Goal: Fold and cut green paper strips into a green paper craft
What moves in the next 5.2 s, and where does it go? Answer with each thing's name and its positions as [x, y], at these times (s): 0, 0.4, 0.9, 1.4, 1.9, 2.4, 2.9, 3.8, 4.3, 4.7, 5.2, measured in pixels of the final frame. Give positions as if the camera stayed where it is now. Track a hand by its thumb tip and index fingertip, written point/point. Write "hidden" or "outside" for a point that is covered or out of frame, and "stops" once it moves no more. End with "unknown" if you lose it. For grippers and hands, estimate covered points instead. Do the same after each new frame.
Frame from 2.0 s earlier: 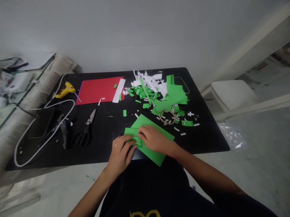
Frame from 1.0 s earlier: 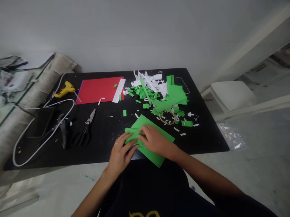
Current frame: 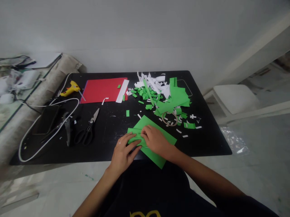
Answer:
left hand: [138, 146]/[141, 141] [138, 146]/[141, 142] [138, 145]/[140, 142] [131, 141]/[131, 136] [130, 140]/[134, 137] [132, 148]/[133, 149] [138, 151]/[137, 151] [139, 151]/[143, 145] [137, 154]/[145, 148] stops
right hand: [143, 133]/[143, 137] [143, 133]/[142, 136] [143, 139]/[140, 139] [145, 148]/[141, 139] [141, 150]/[139, 135] [143, 144]/[141, 134] [145, 141]/[141, 138] [147, 144]/[140, 139] [147, 141]/[139, 138] [145, 145]/[140, 138] [145, 143]/[141, 141]

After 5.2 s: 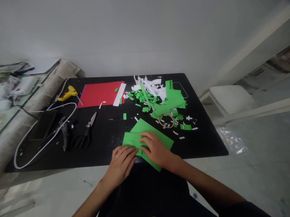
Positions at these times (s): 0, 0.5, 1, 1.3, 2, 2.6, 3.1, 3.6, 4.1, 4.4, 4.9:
left hand: [134, 156]/[139, 151] [133, 156]/[137, 149] [136, 155]/[137, 149] [135, 153]/[136, 148] [133, 146]/[132, 143] [136, 150]/[136, 147] [134, 149]/[136, 147] [135, 150]/[138, 142] [134, 148]/[137, 142] [135, 141]/[135, 143] [135, 141]/[123, 124]
right hand: [142, 146]/[138, 144] [142, 146]/[138, 144] [144, 145]/[139, 145] [145, 146]/[138, 143] [138, 143]/[136, 141] [139, 138]/[138, 140] [139, 141]/[137, 143] [141, 151]/[136, 147] [144, 152]/[138, 148] [140, 145]/[139, 145] [141, 145]/[139, 136]

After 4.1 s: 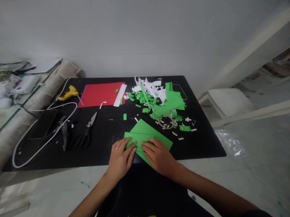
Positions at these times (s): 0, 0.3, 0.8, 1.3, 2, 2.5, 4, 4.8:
folded green paper craft: [138, 142] [138, 142] [137, 141] [135, 136] [136, 133] [140, 130] [145, 128] [96, 92]
left hand: [134, 148]/[137, 142] [135, 141]/[135, 143] [135, 142]/[123, 125] [133, 137]/[126, 127] [134, 133]/[131, 131] [139, 132]/[136, 128] [140, 136]/[138, 140] [97, 96]/[95, 97]
right hand: [144, 153]/[138, 148] [140, 145]/[139, 145] [141, 145]/[139, 137] [144, 132]/[143, 133] [145, 131]/[140, 130] [139, 127]/[137, 125] [146, 124]/[147, 119] [135, 122]/[134, 121]

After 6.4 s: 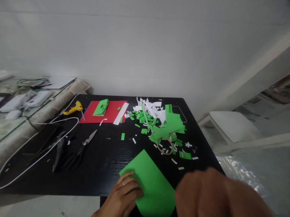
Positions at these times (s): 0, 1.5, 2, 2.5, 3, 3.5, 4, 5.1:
green paper sheet: [150, 183] [134, 140] [133, 141] [135, 140] [136, 137] [136, 138] [137, 146] [126, 159]
right hand: outside [139, 134]/[137, 136] [140, 133]/[137, 136] [141, 133]/[138, 136] [143, 132]/[140, 133] [145, 130]/[141, 132] [140, 136]/[134, 131] [137, 138]/[140, 144]

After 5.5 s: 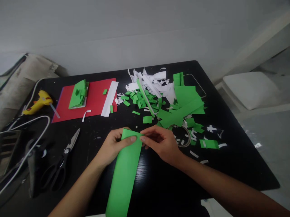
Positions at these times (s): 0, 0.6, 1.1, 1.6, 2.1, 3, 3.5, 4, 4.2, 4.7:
green paper sheet: [124, 172] [121, 174] [120, 176] [120, 176] [121, 176] [121, 177] [130, 177] [136, 171] [136, 171] [140, 171]
left hand: [137, 138]/[134, 142] [136, 141]/[134, 143] [137, 143]/[135, 144] [138, 143]/[136, 144] [139, 142]/[137, 144] [140, 143]/[135, 143] [140, 135]/[135, 138] [134, 131]/[131, 138] [134, 132]/[130, 140] [136, 135]/[135, 132]
right hand: [139, 139]/[140, 134] [140, 144]/[139, 137] [141, 146]/[141, 139] [140, 146]/[141, 140] [140, 145]/[141, 140] [139, 147]/[140, 140] [138, 139]/[142, 138] [141, 134]/[145, 133] stops

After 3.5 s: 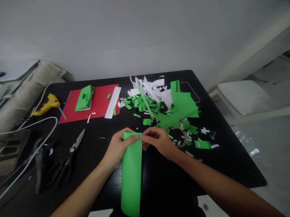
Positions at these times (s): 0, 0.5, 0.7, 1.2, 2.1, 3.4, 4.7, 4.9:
green paper sheet: [132, 172] [137, 166] [137, 166] [140, 167] [137, 169] [136, 167] [129, 177] [137, 141]
left hand: [141, 135]/[136, 138] [135, 132]/[132, 138] [135, 132]/[132, 139] [137, 135]/[136, 132] [138, 136]/[137, 133] [134, 131]/[133, 127] [141, 145]/[136, 151] [132, 139]/[127, 144]
right hand: [139, 138]/[142, 138] [141, 134]/[145, 134] [142, 134]/[144, 134] [141, 135]/[143, 134] [143, 133]/[142, 138] [142, 132]/[144, 134] [138, 144]/[145, 145] [150, 123]/[153, 125]

